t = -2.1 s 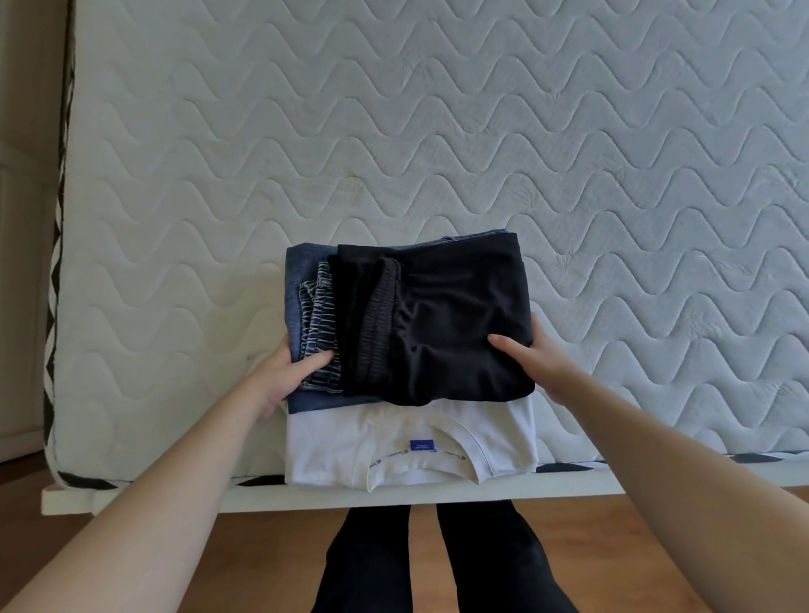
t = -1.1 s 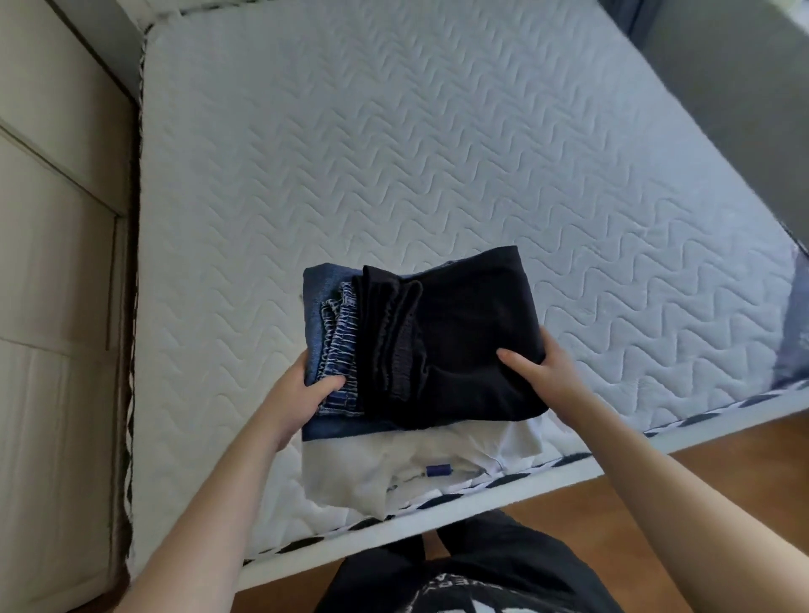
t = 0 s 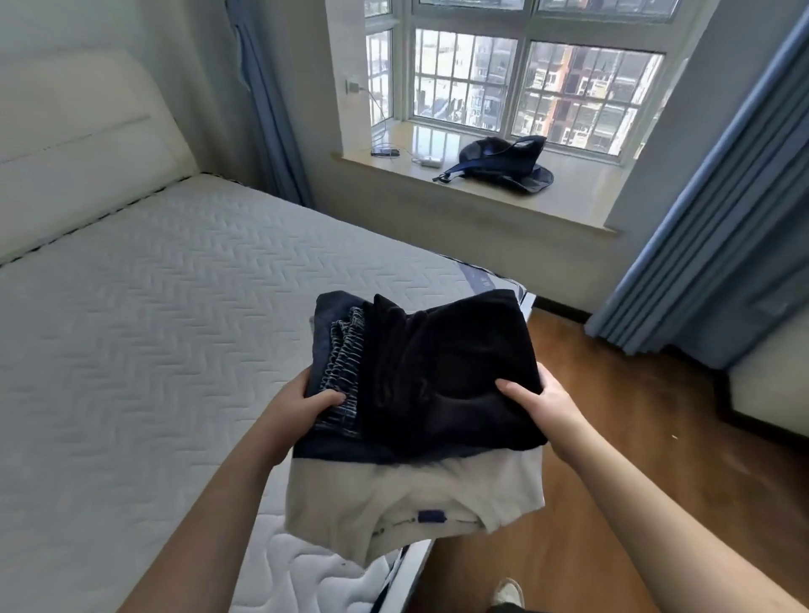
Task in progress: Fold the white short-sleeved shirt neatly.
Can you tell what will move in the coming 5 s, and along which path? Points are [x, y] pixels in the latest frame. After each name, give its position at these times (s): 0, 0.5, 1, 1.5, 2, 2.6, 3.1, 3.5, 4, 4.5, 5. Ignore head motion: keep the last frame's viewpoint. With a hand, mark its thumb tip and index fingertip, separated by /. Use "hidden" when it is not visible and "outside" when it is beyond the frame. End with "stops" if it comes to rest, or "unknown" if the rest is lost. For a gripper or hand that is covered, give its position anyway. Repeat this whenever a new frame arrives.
folded black pants and blue jeans stack: [423, 377] [540, 328] [535, 291] [542, 261] [549, 234] [488, 241] [461, 250] [454, 264] [450, 274] [450, 259] [446, 277]
folded white short-sleeved shirt: [417, 487] [571, 389] [559, 322] [564, 271] [593, 234] [522, 241] [461, 247] [439, 255] [414, 246] [428, 245] [428, 245]
left hand: [342, 395]/[343, 370] [480, 329]/[480, 313] [488, 292]/[486, 280] [504, 257]/[501, 253] [521, 247]/[515, 240] [463, 256]/[454, 248] [427, 240]/[427, 237] [425, 245]/[433, 245] [419, 257]/[421, 247] [431, 263]/[427, 259] [456, 285]/[460, 306]
right hand: [496, 379]/[506, 362] [606, 333]/[609, 322] [585, 292]/[589, 286] [585, 258]/[588, 254] [581, 224]/[580, 216] [515, 231]/[511, 228] [483, 260]/[483, 269] [457, 276]/[459, 287] [451, 289]/[456, 305] [449, 256]/[448, 258] [432, 259]/[418, 255]

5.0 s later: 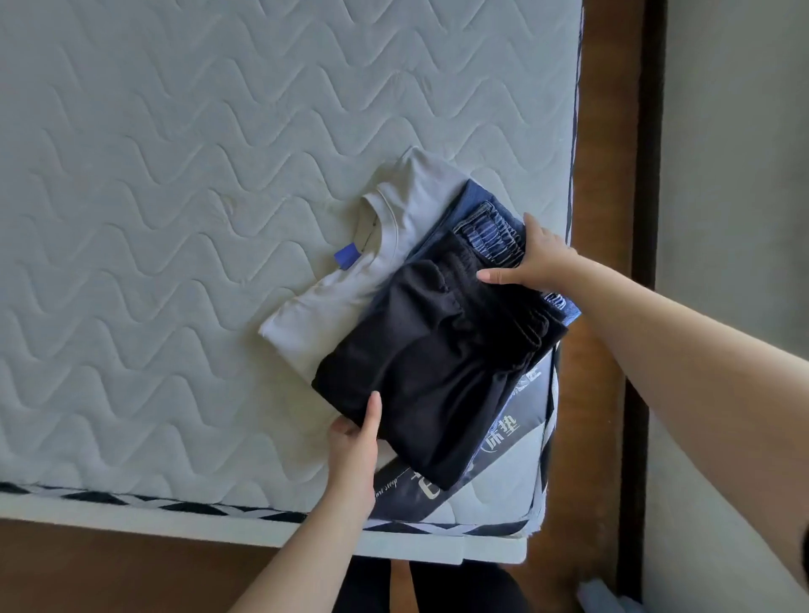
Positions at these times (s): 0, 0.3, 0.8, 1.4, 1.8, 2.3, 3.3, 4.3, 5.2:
folded black pants and blue jeans stack: [445, 335] [449, 334] [444, 339] [446, 328] [494, 122] [444, 266] [430, 348] [397, 433] [403, 439]
folded white short-sleeved shirt: [360, 278] [360, 278] [367, 274] [473, 183] outside [476, 145] [461, 258] [404, 355] [419, 340]
left hand: [381, 390]/[370, 401] [407, 383]/[395, 387] [408, 402]/[396, 386] [363, 329]/[357, 299] [362, 100]/[376, 68] [352, 250]/[349, 264] [335, 366]/[332, 354] [309, 417]/[297, 406] [336, 436]/[310, 411]
right hand: [475, 276]/[523, 221] [476, 271]/[513, 237] [476, 311]/[506, 230] [506, 308]/[532, 280] [576, 154]/[621, 128] [518, 280]/[542, 281] [518, 383]/[526, 369] [483, 435]/[539, 422] [451, 443]/[510, 412]

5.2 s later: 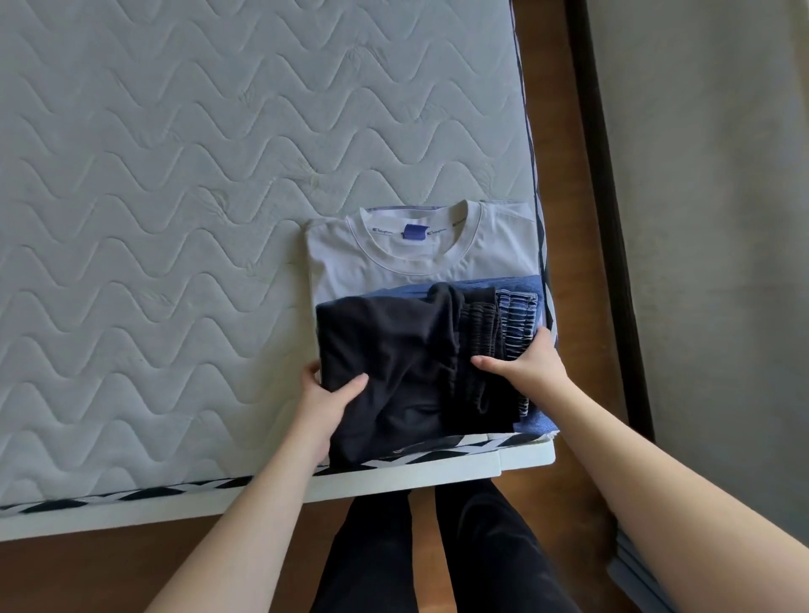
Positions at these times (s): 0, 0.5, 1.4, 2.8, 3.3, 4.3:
folded black pants and blue jeans stack: [427, 370] [433, 367] [426, 365] [414, 123] stops
left hand: [368, 376]/[338, 364] [377, 385]/[358, 362] [371, 371]/[361, 358] [342, 128]/[330, 129] [345, 153]/[328, 155] [421, 366]/[420, 329]
right hand: [471, 359]/[516, 328] [475, 359]/[530, 332] [470, 358]/[517, 344] [461, 106]/[505, 97] [493, 138]/[516, 141] [495, 339]/[500, 299]

